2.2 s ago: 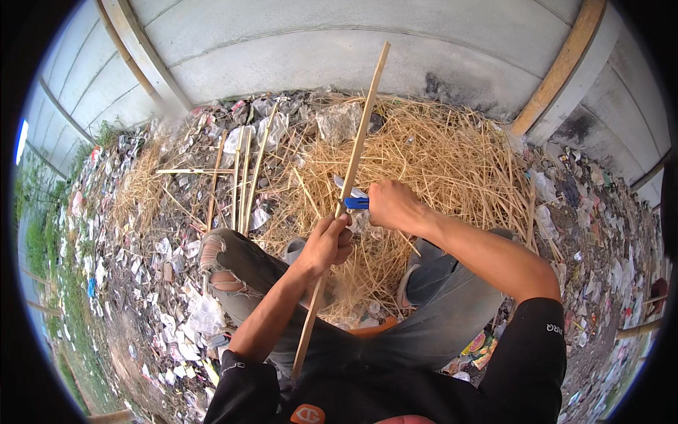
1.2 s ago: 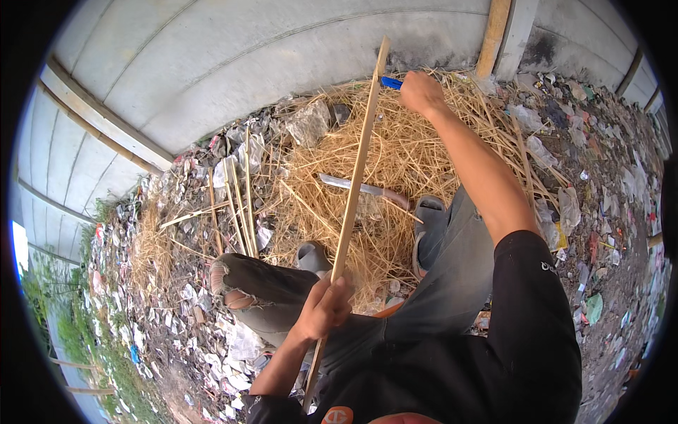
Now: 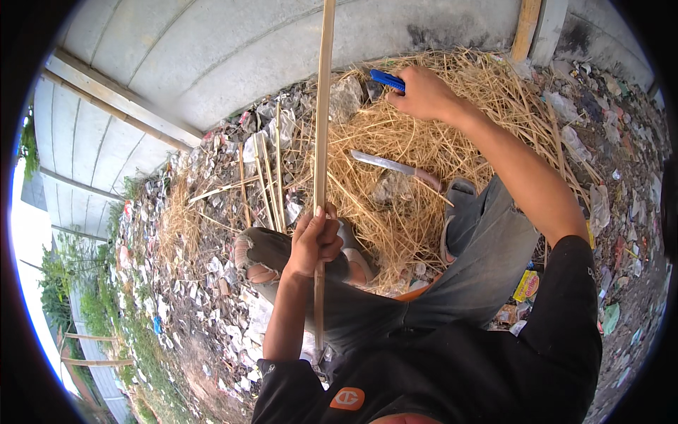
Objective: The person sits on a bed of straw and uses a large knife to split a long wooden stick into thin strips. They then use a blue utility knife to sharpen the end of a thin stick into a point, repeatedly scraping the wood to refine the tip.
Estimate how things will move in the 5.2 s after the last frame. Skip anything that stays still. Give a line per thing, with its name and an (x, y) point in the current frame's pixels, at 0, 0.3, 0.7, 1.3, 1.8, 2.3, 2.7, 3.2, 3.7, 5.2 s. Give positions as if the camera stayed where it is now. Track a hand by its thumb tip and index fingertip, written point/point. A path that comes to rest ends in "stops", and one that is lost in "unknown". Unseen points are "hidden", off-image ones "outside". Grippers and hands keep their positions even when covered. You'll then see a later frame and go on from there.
long flat bamboo stick: (321, 159) (333, 149) (360, 131) (335, 118) (327, 113) (369, 146) (455, 165) (354, 138) (325, 125) (378, 174)
blue utility knife: (394, 83) (365, 109) (370, 92) (362, 140) (358, 161) (392, 69) (492, 30) (427, 89) (369, 115) (427, 61)
left hand: (317, 207)/(333, 215) (321, 198)/(345, 203) (353, 206)/(363, 186) (341, 187)/(348, 185) (339, 179)/(341, 184) (373, 228)/(375, 230) (363, 322)/(366, 321) (347, 248)/(352, 258) (335, 221)/(342, 231) (334, 311)/(339, 317)
right hand: (392, 97)/(404, 97) (353, 126)/(379, 134) (349, 111)/(371, 115) (368, 152)/(381, 153) (376, 162)/(383, 161) (400, 82)/(407, 89) (479, 41)/(484, 52) (429, 100)/(445, 103) (355, 123)/(384, 133) (416, 62)/(447, 81)

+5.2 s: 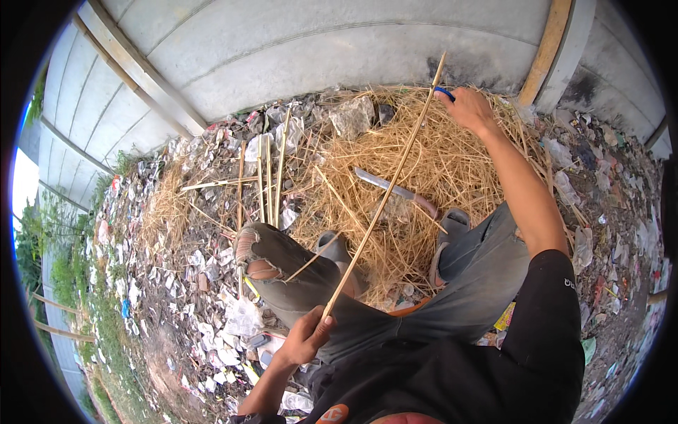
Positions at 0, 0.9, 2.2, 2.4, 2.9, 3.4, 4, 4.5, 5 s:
long flat bamboo stick: (390, 191) (389, 203) (404, 190) (408, 189) (396, 179) (416, 208) (331, 145) (348, 145) (347, 162)
blue utility knife: (447, 95) (456, 99) (461, 81) (478, 86) (486, 82) (577, 100) (378, 172) (373, 197) (368, 192)
left hand: (330, 319)/(333, 325) (347, 311)/(356, 317) (312, 330)/(326, 330) (311, 333)/(326, 333) (316, 330)/(332, 333) (325, 327)/(338, 335) (334, 206)/(352, 218) (353, 210)/(366, 221) (354, 209)/(354, 222)
right hand: (436, 94)/(462, 116) (444, 102)/(464, 110) (444, 89)/(446, 92) (459, 77)/(459, 83) (469, 68)/(469, 78) (559, 86)/(555, 87) (381, 181)/(395, 187) (387, 207)/(394, 207) (381, 190)/(388, 187)

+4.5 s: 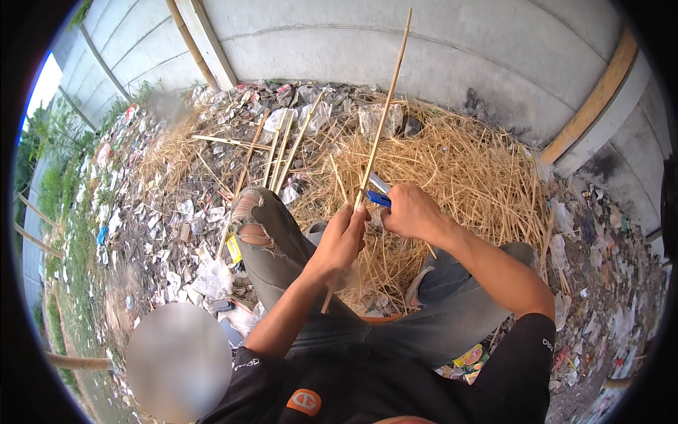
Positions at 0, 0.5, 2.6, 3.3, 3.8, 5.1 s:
long flat bamboo stick: (376, 143) (370, 159) (375, 189) (390, 201) (405, 197) (400, 201)
blue utility knife: (382, 200) (379, 194) (472, 128) (470, 131) (505, 130) (495, 125)
left hand: (361, 206)/(369, 221) (362, 205)/(357, 218) (285, 303)/(298, 316) (267, 302)/(271, 310) (268, 299)/(277, 301) (263, 307)/(271, 309)
right hand: (393, 214)/(399, 216) (392, 196)/(399, 195) (468, 144)/(476, 142) (459, 134)/(461, 135) (490, 114)/(483, 123) (479, 122)/(485, 139)

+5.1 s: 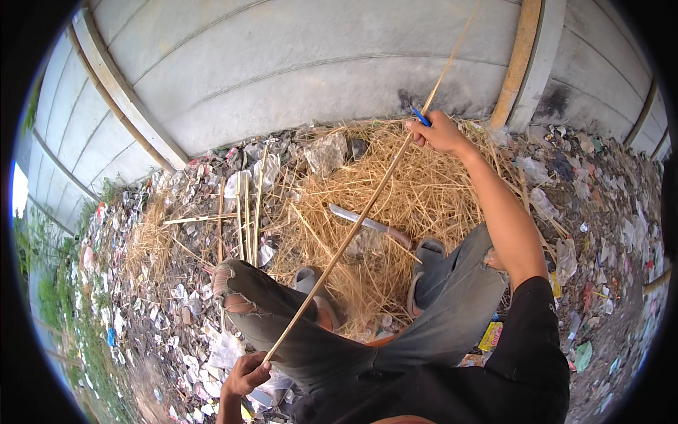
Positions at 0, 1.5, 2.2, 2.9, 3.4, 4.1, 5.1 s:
long flat bamboo stick: (355, 229) (302, 186) (317, 198) (373, 230) (350, 216) (340, 229) (322, 234)
blue utility knife: (424, 119) (339, 221) (337, 222) (433, 124) (414, 130) (401, 132) (393, 137)
left hand: (270, 363)/(280, 362) (307, 259)/(321, 257) (323, 247)/(326, 261) (311, 359)/(319, 352) (283, 345)/(305, 346) (262, 347)/(277, 343) (243, 341)/(241, 333)
right hand: (407, 123)/(419, 136) (341, 228)/(355, 228) (346, 214)/(356, 216) (443, 126)/(444, 129) (400, 135)/(402, 138) (390, 142)/(396, 137) (372, 140)/(379, 153)

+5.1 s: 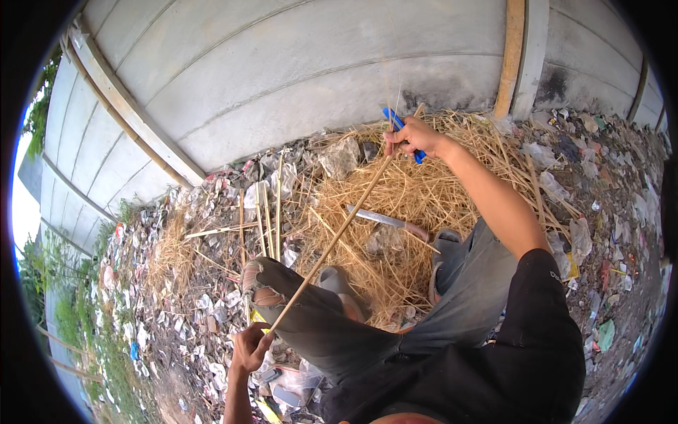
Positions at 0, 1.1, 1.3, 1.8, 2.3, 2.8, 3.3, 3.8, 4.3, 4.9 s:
long flat bamboo stick: (345, 225) (339, 232) (328, 222) (352, 208) (387, 210) (353, 186) (345, 183) (343, 191) (406, 213) (367, 212)
blue utility knife: (404, 131) (418, 123) (446, 108) (380, 158) (440, 104) (373, 199) (370, 213) (366, 186) (436, 122) (427, 122)
left hand: (273, 334)/(271, 327) (325, 279)/(324, 289) (318, 262)/(319, 273) (352, 249)/(352, 248) (347, 293)/(354, 302) (352, 253)/(358, 259) (349, 250)/(359, 261) (356, 257)/(364, 272) (367, 340)/(373, 349) (313, 345)/(324, 356)
right hand: (385, 136)/(392, 147) (402, 102)/(397, 115) (421, 99)/(427, 105) (354, 161)/(364, 168) (418, 92)/(420, 106) (378, 206)/(385, 206) (378, 215)/(386, 217) (377, 182)/(383, 186) (443, 127)/(448, 130) (411, 132)/(422, 128)

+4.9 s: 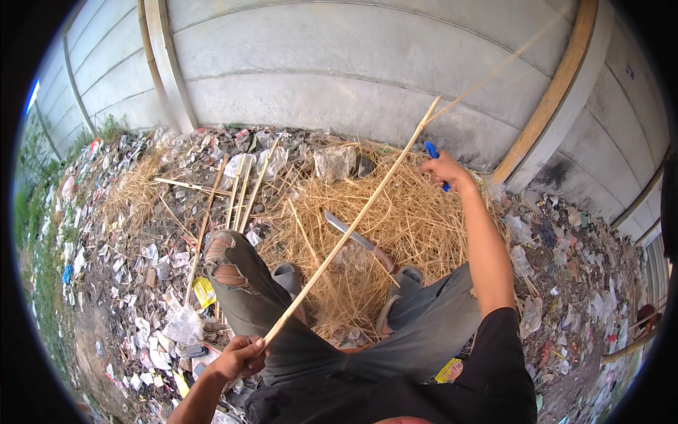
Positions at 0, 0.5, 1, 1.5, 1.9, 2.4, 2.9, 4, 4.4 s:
long flat bamboo stick: (354, 226) (359, 224) (358, 246) (362, 210) (350, 173) (347, 180) (350, 190) (339, 172) (373, 198)
blue utility knife: (438, 163) (442, 146) (468, 153) (438, 170) (358, 226) (367, 213) (367, 188) (414, 162) (404, 172)
left hand: (259, 340)/(267, 354) (252, 333)/(256, 346) (232, 339)/(229, 348) (273, 326)/(271, 333) (332, 265)/(331, 272) (336, 257)/(336, 264) (339, 268)/(340, 284) (306, 302)/(310, 305) (310, 326)/(308, 327)
right hand: (420, 167)/(431, 167) (426, 150)/(435, 133) (461, 137)/(457, 147) (422, 157)/(421, 168) (359, 228)/(367, 231) (368, 216)/(377, 222) (377, 191)/(383, 197) (391, 160)/(403, 181) (381, 180)/(399, 197)

